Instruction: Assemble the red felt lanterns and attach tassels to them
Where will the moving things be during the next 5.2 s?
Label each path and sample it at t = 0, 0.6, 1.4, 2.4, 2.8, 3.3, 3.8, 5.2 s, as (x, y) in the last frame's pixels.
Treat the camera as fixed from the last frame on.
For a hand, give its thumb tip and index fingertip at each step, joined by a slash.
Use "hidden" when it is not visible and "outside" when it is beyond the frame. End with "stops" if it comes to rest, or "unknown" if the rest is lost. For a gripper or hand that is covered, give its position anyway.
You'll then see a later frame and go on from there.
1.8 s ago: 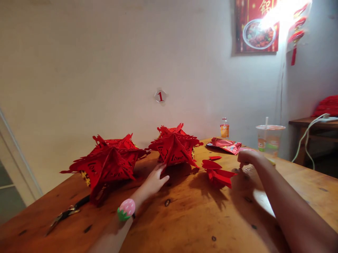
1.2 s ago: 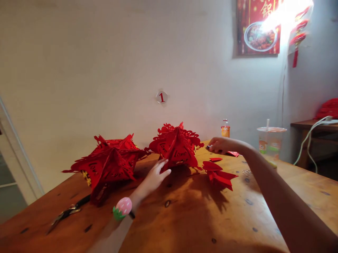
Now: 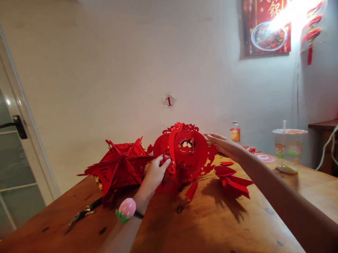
red felt lantern with cartoon couple: (182, 155) (183, 157) (188, 157) (190, 157) stops
red felt tassel: (191, 190) (191, 190) (196, 205) (199, 210) (201, 207) (203, 206) (201, 207) (211, 191)
right hand: (208, 135)/(203, 136) (215, 141)/(212, 136) (189, 189)/(190, 190) (193, 190)/(193, 192) (193, 189)/(193, 190) (194, 189)/(190, 191) (193, 194)/(191, 190) (201, 179)/(202, 178)

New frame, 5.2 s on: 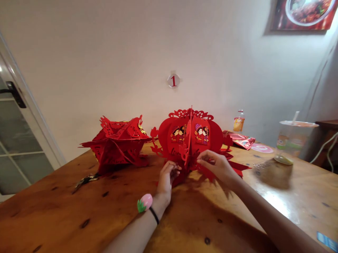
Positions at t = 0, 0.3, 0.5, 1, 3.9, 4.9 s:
red felt tassel: (207, 171) (238, 149) (233, 167) (233, 167) hidden hidden
left hand: (177, 166)/(175, 170) (178, 167)/(178, 172) (181, 168)/(182, 175) (188, 168)/(190, 170) (188, 169)/(192, 173) (172, 159)/(171, 155)
right hand: (199, 160)/(199, 159) (238, 138)/(239, 137) (235, 141)/(236, 140) (183, 176)/(182, 162) (254, 159)/(255, 160) (183, 154)/(188, 133)

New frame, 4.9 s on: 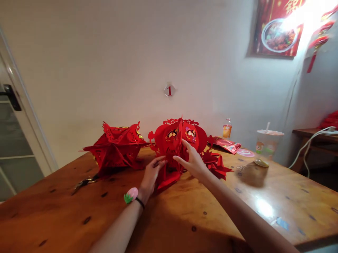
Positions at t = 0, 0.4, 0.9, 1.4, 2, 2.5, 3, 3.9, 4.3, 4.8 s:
red felt lantern with cartoon couple: (181, 143) (170, 141) (180, 143) stops
red felt tassel: (168, 183) (168, 183) (180, 182) (177, 181) (176, 185) (176, 184) (177, 184) (178, 186) (176, 185) (181, 180)
left hand: (167, 161)/(166, 158) (176, 166)/(168, 165) (180, 173)/(172, 170) (175, 167)/(174, 169) (175, 169)/(174, 170) stops
right hand: (176, 156)/(181, 138) (181, 153)/(180, 140) (179, 165)/(178, 167) (179, 168)/(177, 170) (177, 171)/(176, 172) (176, 171)/(176, 172) (177, 170)/(176, 171) (178, 173)/(177, 173) (175, 174)/(175, 170) (180, 165)/(182, 162)

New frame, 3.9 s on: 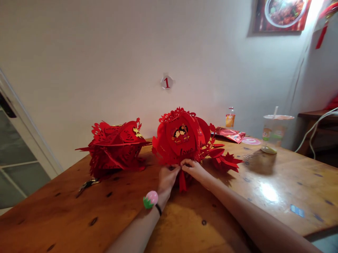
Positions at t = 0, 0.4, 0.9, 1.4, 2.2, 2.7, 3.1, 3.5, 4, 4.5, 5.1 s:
red felt tassel: (183, 181) (181, 180) (186, 175) (221, 156) hidden hidden hidden hidden hidden hidden hidden
right hand: (183, 167)/(181, 168) (179, 169)/(179, 165) (184, 160)/(185, 157) (225, 135)/(231, 134) (184, 166)/(185, 165) (185, 165)/(187, 166) (185, 165)/(187, 166) (183, 166)/(185, 168) (238, 133)/(238, 133) (254, 150)/(254, 150) (250, 153)/(249, 154)

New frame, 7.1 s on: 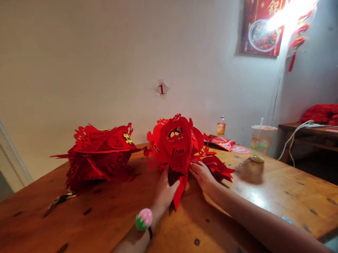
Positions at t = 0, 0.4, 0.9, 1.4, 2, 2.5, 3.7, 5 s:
red felt tassel: hidden hidden hidden hidden (188, 179) (184, 184) (180, 190) (183, 191)
left hand: (178, 179)/(172, 166) (183, 182)/(181, 172) (184, 185)/(184, 177) (185, 186)/(185, 178) (177, 186)/(181, 182) (184, 179)/(185, 175) (181, 174)/(181, 176) (179, 176)/(179, 178)
right hand: (191, 164)/(193, 162) (184, 161)/(187, 157) (193, 158)/(194, 158) (215, 150)/(213, 157) (191, 166)/(190, 164) (183, 175)/(182, 172) (182, 177)/(181, 176) (181, 176)/(181, 176)

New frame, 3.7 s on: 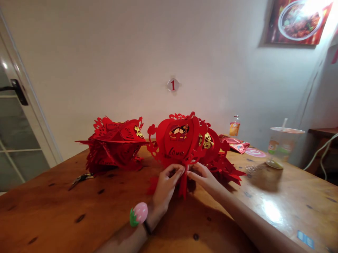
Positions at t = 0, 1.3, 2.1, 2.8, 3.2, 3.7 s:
red felt tassel: (183, 185) (186, 186) (194, 183) (268, 139) (231, 171) (231, 171)
left hand: (185, 170)/(185, 171) (183, 171)/(182, 172) (181, 170)/(179, 173) (192, 186)/(193, 190) (193, 189)/(194, 192) (194, 189)/(195, 193)
right hand: (186, 172)/(185, 171) (185, 171)/(185, 171) (191, 180)/(191, 179) (267, 135)/(259, 136) (238, 141)/(237, 141) (228, 148)/(228, 146)

